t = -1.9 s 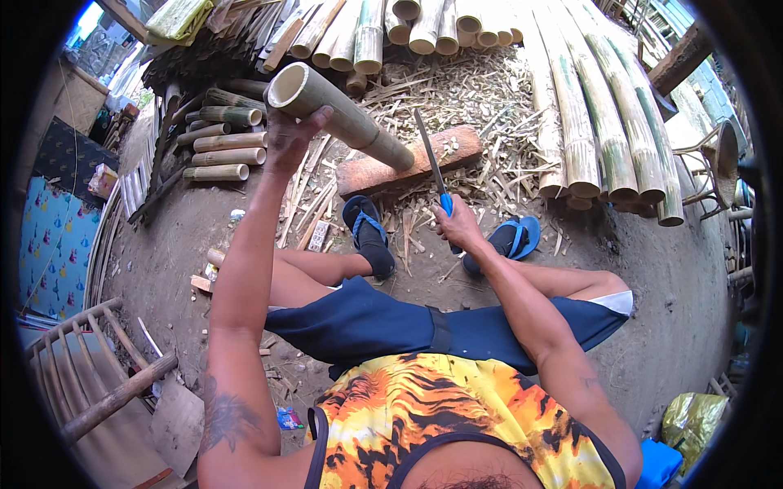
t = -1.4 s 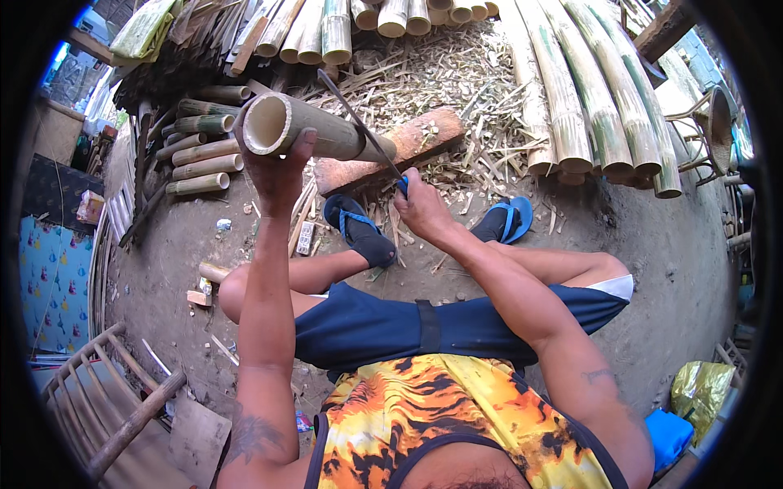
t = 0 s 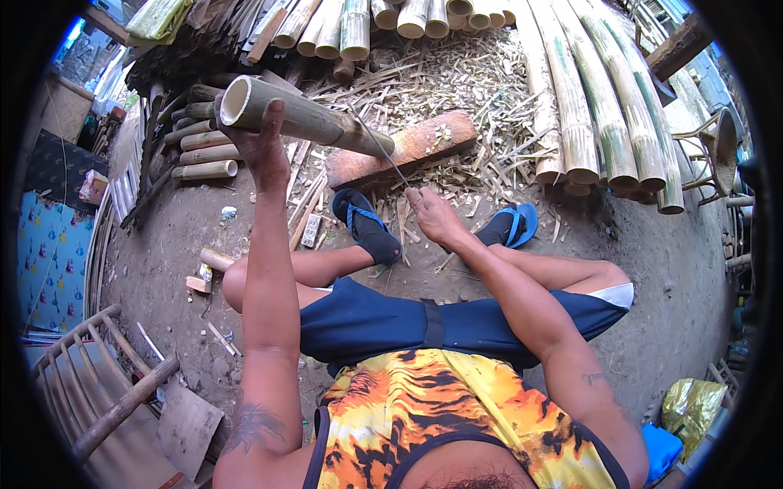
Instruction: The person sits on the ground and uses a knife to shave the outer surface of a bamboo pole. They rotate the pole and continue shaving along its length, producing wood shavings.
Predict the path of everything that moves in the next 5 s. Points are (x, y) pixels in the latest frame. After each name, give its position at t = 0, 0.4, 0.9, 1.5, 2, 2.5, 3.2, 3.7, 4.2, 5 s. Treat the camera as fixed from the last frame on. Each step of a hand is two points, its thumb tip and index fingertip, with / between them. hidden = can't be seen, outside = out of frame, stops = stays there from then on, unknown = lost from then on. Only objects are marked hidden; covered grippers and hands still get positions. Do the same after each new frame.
short hollow bamboo pole: (312, 121) (310, 130) (315, 129) (310, 137) (318, 123) (319, 123) (309, 125) (308, 126) (321, 113) (326, 123)
long knife with blue handle: (388, 156) (403, 165) (395, 154) (400, 164) (418, 169) (390, 145) (393, 152) (406, 166) (389, 152) (414, 161)
left hand: (273, 99)/(234, 92) (275, 117)/(246, 106) (272, 125)/(250, 106) (250, 139)/(238, 118) (272, 109)/(228, 100) (299, 110)/(253, 96) (282, 108)/(240, 106) (272, 108)/(229, 110) (279, 93)/(242, 86) (290, 124)/(265, 87)
right hand: (405, 190)/(420, 204) (414, 180)/(421, 217) (411, 172)/(421, 208) (409, 185)/(420, 209) (422, 189)/(433, 206) (401, 165)/(408, 196) (407, 171)/(411, 206) (412, 184)/(419, 207) (403, 181)/(412, 202) (423, 175)/(429, 207)

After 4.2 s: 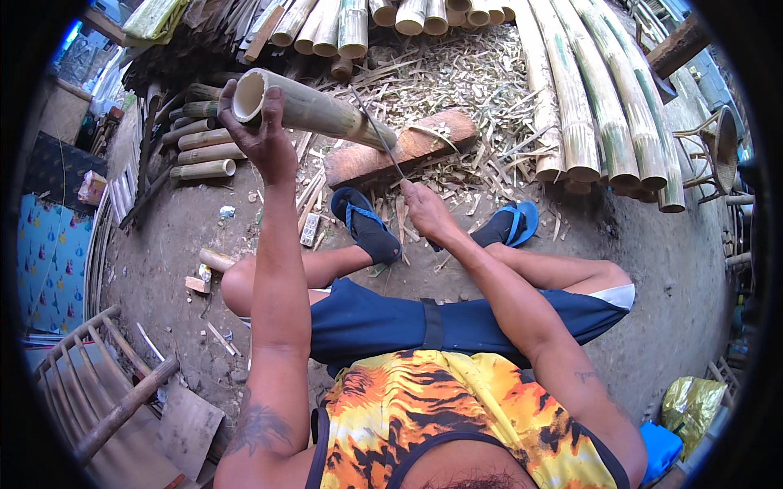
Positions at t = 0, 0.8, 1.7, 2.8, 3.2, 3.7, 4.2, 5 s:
short hollow bamboo pole: (318, 112) (322, 122) (316, 123) (306, 123) (304, 120) (312, 123) (312, 122) (320, 116)
long knife with blue handle: (388, 150) (413, 159) (379, 151) (370, 142) (411, 167) (389, 149) (402, 150) (384, 144)
left hand: (274, 92)/(237, 86) (285, 124)/(261, 86) (291, 110)/(232, 101) (284, 107)/(233, 109) (264, 109)/(213, 106) (283, 113)/(244, 103) (283, 126)/(251, 96) (294, 107)/(248, 90)
right hand: (402, 180)/(411, 201) (422, 174)/(428, 206) (398, 185)/(411, 204) (387, 177)/(395, 202) (422, 196)/(425, 220) (394, 174)/(408, 197) (408, 170)/(414, 203) (404, 182)/(414, 201)

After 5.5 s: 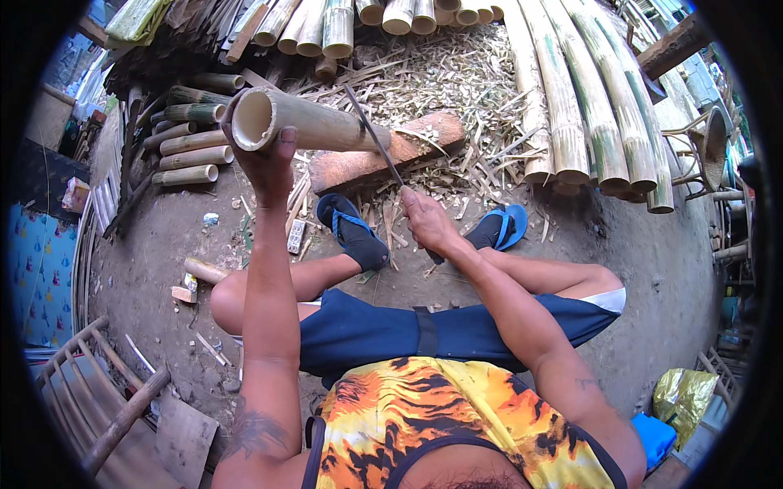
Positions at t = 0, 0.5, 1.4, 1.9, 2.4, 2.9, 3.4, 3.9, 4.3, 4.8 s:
short hollow bamboo pole: (313, 126) (297, 130) (304, 135) (304, 123) (306, 130) (301, 139) (313, 117) (297, 103) (276, 119) (280, 122)
long knife with blue handle: (382, 149) (402, 169) (358, 163) (362, 142) (335, 141) (406, 175) (412, 174) (485, 163) (411, 176) (395, 146)
left hand: (293, 127)/(248, 97) (237, 119)/(205, 123) (246, 143)/(226, 111) (240, 108)/(212, 98) (236, 132)/(225, 104) (213, 143)/(206, 117) (220, 97)/(233, 69) (312, 105)/(291, 94) (305, 125)/(278, 116) (306, 112)/(271, 120)
right hand: (407, 192)/(408, 219) (419, 199)/(417, 228) (380, 200)/(389, 217) (383, 180)/(394, 205) (379, 198)/(391, 216) (407, 192)/(412, 222) (418, 190)/(421, 222) (464, 180)/(468, 192) (417, 208)/(427, 201) (407, 178)/(410, 167)

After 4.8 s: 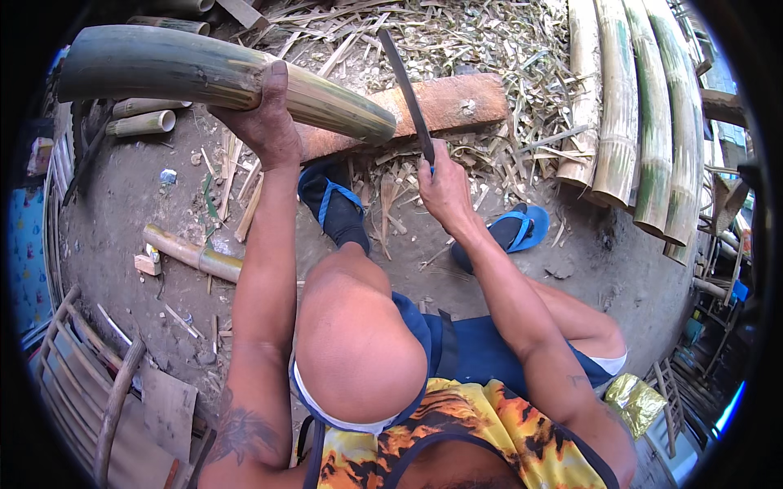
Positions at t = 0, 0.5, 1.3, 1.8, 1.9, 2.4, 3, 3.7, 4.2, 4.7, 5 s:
short hollow bamboo pole: (239, 79) (244, 64) (241, 76) (239, 77) (239, 74) (233, 70) (231, 78) (228, 89) (222, 83) stops
long knife with blue handle: (414, 112) (384, 85) (390, 87) (392, 113) (393, 111) (398, 72) (393, 81) (394, 121) (382, 78) (381, 100) (391, 69)
left hand: (283, 66)/(225, 74) (288, 60)/(227, 57) (271, 74)/(216, 67) (272, 77)/(221, 67) (266, 81)/(222, 69) (273, 64)/(203, 70) (263, 79)/(202, 72) (249, 80)/(202, 88) (270, 71)/(200, 82) (266, 75)/(193, 86) (263, 84)/(200, 82)
right hand: (425, 162)/(431, 146) (405, 135)/(411, 123) (404, 138)/(411, 126) (411, 152)/(417, 140) (415, 156)/(421, 146) (405, 128)/(414, 115) (403, 134)/(410, 123) (410, 163)/(417, 156) (397, 130)/(405, 119) (402, 141)/(408, 132) (405, 128)/(413, 119)

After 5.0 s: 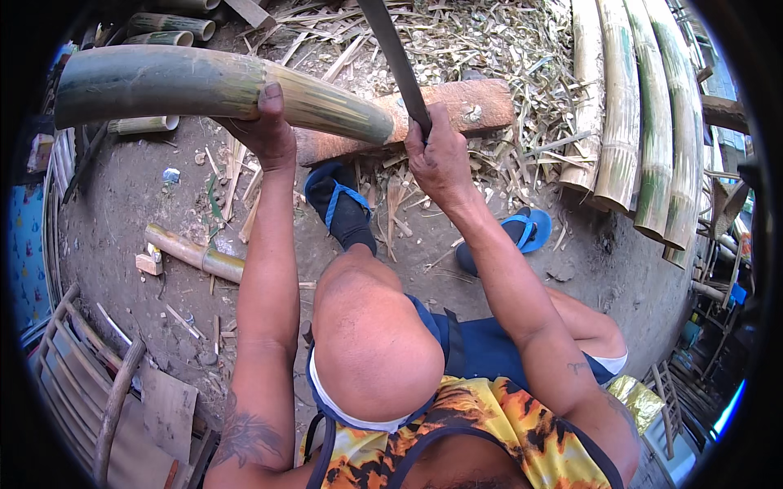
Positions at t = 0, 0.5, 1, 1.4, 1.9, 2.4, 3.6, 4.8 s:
long knife with blue handle: (403, 73) (389, 78) (399, 81) (391, 84) (404, 109) (398, 93) (395, 110) (421, 135)
left hand: (277, 84)/(210, 81) (286, 82)/(212, 80) (285, 86)/(226, 77) (291, 85)/(222, 72) (281, 79)/(216, 80) (279, 83)/(210, 86) (282, 87)/(227, 77) (269, 94)/(210, 94)
right hand: (415, 132)/(423, 124) (407, 133)/(415, 125) (409, 134)/(419, 127) (409, 142)/(418, 134) (414, 160)/(425, 151) (409, 140)/(420, 133) (410, 150)/(420, 143) (423, 177)/(433, 172)

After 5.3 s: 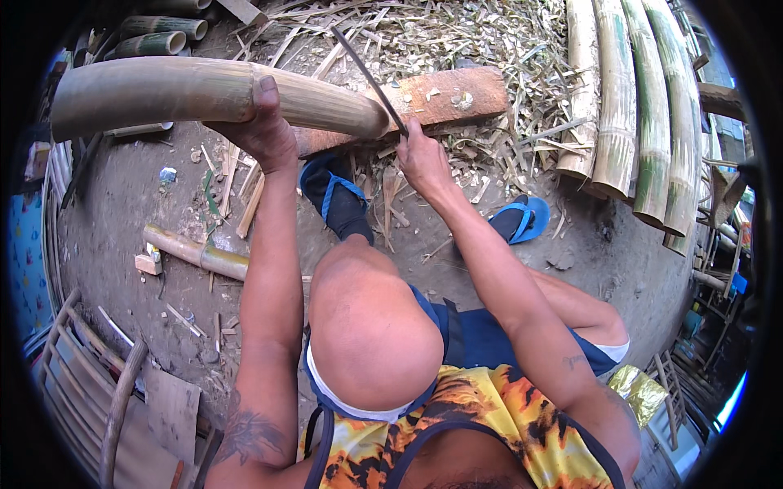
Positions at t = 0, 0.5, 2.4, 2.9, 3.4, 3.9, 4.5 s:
short hollow bamboo pole: (228, 92) (233, 86) (237, 80) (235, 87) (232, 75) (228, 79) (226, 87)
long knife with blue handle: (382, 97) (388, 93) (406, 73) (397, 75) (459, 124) (382, 83) (394, 91)
left hand: (277, 79)/(204, 89) (287, 77)/(208, 86) (279, 78)/(210, 73) (266, 94)/(230, 79) (276, 70)/(215, 76) (269, 69)/(203, 77) (266, 73)/(203, 83)
right hand: (404, 142)/(411, 132) (411, 139)/(419, 133) (413, 127)/(423, 121) (411, 130)/(418, 121) (445, 162)/(452, 159) (405, 130)/(413, 121) (407, 127)/(415, 118)

